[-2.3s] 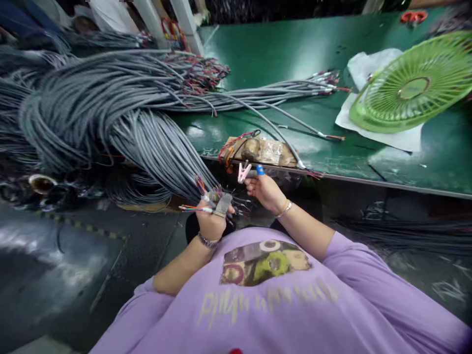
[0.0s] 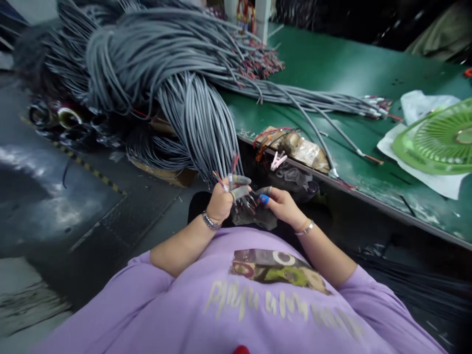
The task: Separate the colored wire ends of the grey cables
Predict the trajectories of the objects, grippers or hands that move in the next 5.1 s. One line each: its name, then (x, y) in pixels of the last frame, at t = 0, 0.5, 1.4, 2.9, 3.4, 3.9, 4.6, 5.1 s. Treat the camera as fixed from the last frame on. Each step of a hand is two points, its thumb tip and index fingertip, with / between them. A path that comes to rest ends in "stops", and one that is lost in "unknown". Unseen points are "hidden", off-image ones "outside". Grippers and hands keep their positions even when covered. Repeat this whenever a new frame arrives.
bunch of grey cables with colored wire ends: (229, 186) (246, 195) (250, 198) (240, 188) (258, 189) (250, 183) (246, 178) (245, 180)
left hand: (249, 188)/(247, 181) (256, 200)/(262, 193) (264, 202)/(272, 183) (243, 189)/(248, 181) (269, 199)/(264, 199) (266, 189)/(260, 195) (263, 181)/(257, 188) (260, 183)/(253, 194)
right hand: (260, 197)/(256, 198) (258, 194)/(254, 195) (271, 197)/(265, 195) (264, 198)/(267, 193) (271, 187)/(273, 188) (268, 179)/(267, 184) (264, 184)/(268, 190) (282, 176)/(272, 188)

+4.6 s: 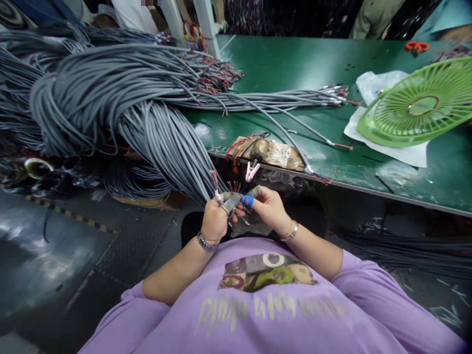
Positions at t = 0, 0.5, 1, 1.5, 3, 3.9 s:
bunch of grey cables with colored wire ends: (223, 197) (224, 198) (230, 190) stops
left hand: (241, 195)/(239, 202) (239, 198)/(236, 210) (248, 194)/(241, 201) (249, 191)/(244, 199) (252, 191)/(243, 202) (247, 190)/(240, 200)
right hand: (241, 200)/(250, 202) (258, 186)/(254, 198) (260, 162)/(247, 176) (257, 157)/(247, 168) (255, 158)/(248, 170) (255, 159)/(244, 170)

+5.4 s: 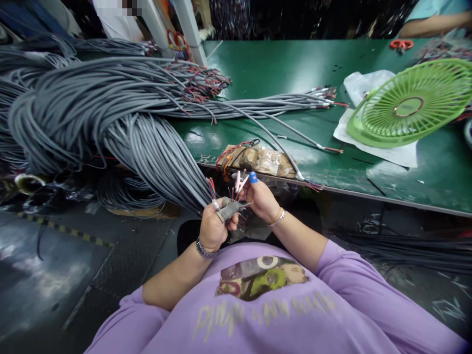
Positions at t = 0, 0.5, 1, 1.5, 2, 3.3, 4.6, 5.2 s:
left hand: (238, 203)/(235, 215) (237, 201)/(234, 211) (238, 201)/(235, 212) (237, 205)/(235, 216) (236, 201)/(233, 213) (233, 200)/(230, 208) (234, 204)/(232, 212) (227, 203)/(226, 209)

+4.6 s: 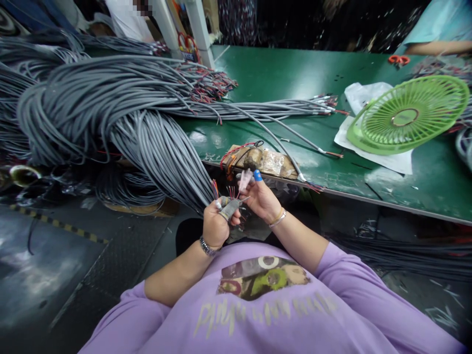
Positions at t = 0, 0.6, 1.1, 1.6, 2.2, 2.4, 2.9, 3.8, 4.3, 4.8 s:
bunch of grey cables with colored wire ends: (223, 203) (218, 202) (223, 201) (222, 204) (231, 213) (228, 209) (232, 212) (223, 209) (216, 207) (221, 209)
left hand: (237, 201)/(234, 210) (231, 200)/(229, 207) (237, 199)/(235, 207) (236, 202)/(233, 212) (248, 222)/(241, 227) (242, 213)/(239, 223) (247, 219)/(243, 228) (235, 209)/(238, 220) (230, 205)/(232, 215) (232, 209)/(231, 220)
right hand: (254, 167)/(243, 178) (248, 173)/(241, 181) (246, 167)/(241, 177) (255, 168)/(242, 179) (233, 211)/(236, 211) (239, 201)/(238, 203) (236, 208)/(240, 209) (236, 204)/(241, 204) (236, 208)/(242, 209) (237, 200)/(240, 202)

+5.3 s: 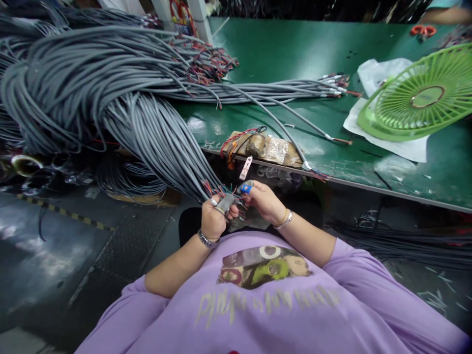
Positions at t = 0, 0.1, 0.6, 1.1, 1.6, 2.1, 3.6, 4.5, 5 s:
bunch of grey cables with colored wire ends: (221, 198) (219, 197) (216, 197) (215, 196) (222, 190) (226, 188) (224, 192) (231, 187) (216, 186)
left hand: (232, 196)/(232, 206) (229, 194)/(230, 204) (227, 193)/(229, 201) (228, 192)/(229, 201) (238, 191)/(238, 200) (244, 188)/(240, 198) (234, 191)/(233, 197) (240, 188)/(239, 193) (225, 183)/(224, 188)
right hand: (241, 188)/(245, 193) (242, 189)/(244, 192) (239, 198)/(239, 197) (250, 181)/(249, 190) (249, 163)/(247, 175) (251, 153)/(242, 166) (252, 156)/(239, 171) (254, 156)/(244, 165) (246, 186)/(244, 185)

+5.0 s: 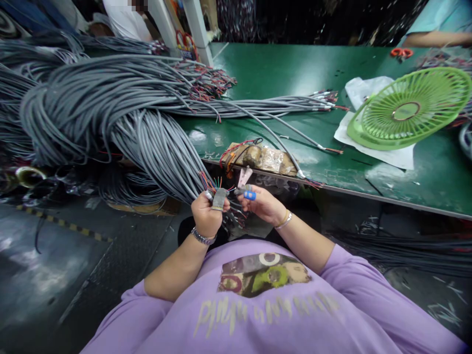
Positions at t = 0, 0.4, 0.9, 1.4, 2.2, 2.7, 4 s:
bunch of grey cables with colored wire ends: (215, 195) (227, 201) (218, 196) (228, 194) (225, 192) (229, 195) (224, 212)
left hand: (224, 192)/(223, 196) (234, 205)/(232, 209) (228, 194)/(228, 198) (236, 194)/(237, 198) (231, 193)/(230, 198) (235, 196)/(232, 203) (233, 214)/(229, 219)
right hand: (244, 194)/(241, 193) (234, 193)/(241, 197) (248, 178)/(245, 188) (250, 165)/(239, 179) (249, 167)/(241, 178) (250, 165)/(242, 176) (236, 214)/(237, 210)

